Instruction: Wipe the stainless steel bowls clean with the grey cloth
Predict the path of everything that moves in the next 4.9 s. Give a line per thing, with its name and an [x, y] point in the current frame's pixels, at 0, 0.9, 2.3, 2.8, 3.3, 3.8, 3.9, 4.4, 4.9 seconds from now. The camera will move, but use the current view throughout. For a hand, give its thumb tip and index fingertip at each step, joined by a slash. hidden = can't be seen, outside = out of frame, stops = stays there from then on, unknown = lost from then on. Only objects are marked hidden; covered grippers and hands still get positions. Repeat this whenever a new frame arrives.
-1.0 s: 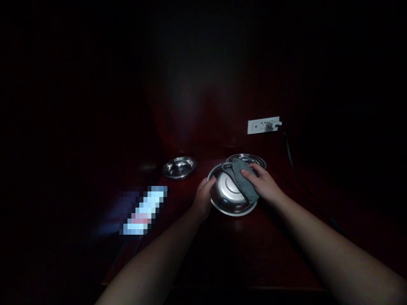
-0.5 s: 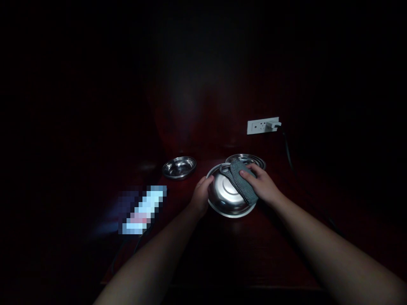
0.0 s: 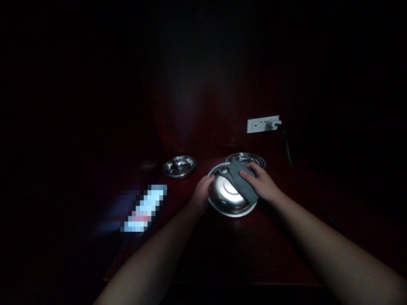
large stainless steel bowl: [232, 190] [233, 182] [233, 187] [234, 187] [233, 181] stops
left hand: [215, 176]/[218, 175] [221, 184]/[219, 174] [220, 181]/[220, 175] [221, 182]/[221, 176] [205, 172]/[217, 169] [219, 181]/[220, 175] stops
right hand: [240, 172]/[242, 171] [244, 167]/[245, 164] stops

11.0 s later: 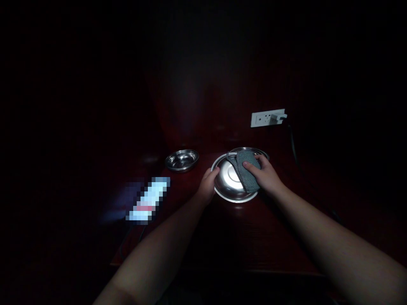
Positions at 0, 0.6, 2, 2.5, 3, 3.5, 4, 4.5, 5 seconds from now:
grey cloth: [248, 170] [248, 170] [251, 166] [252, 165] [252, 164] [253, 163] [251, 166] [246, 171] [243, 171]
right hand: [243, 164]/[249, 162] [243, 164]/[249, 161] [249, 158]/[255, 157] [249, 158]/[255, 156] [249, 158]/[256, 157] [251, 157]/[257, 155] [249, 159]/[252, 158] [244, 163]/[248, 162] [243, 164]/[240, 162]

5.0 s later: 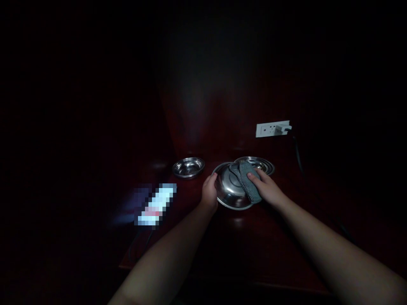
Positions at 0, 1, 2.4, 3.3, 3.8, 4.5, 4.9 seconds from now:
left hand: [216, 173]/[219, 173] [217, 171]/[225, 171] [220, 174]/[223, 171] [226, 177]/[225, 171] stops
right hand: [248, 173]/[246, 171] [250, 171]/[252, 170] [252, 168]/[257, 166] [253, 168]/[255, 167] [251, 170]/[251, 167] stops

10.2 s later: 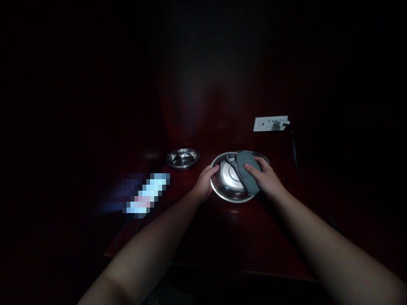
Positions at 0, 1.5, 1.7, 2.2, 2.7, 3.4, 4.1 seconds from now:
right hand: [244, 166]/[247, 160] [242, 167]/[246, 163] [243, 167]/[245, 163] [243, 168]/[244, 163] [242, 168]/[244, 164] [245, 166]/[245, 163] [250, 160]/[252, 158]

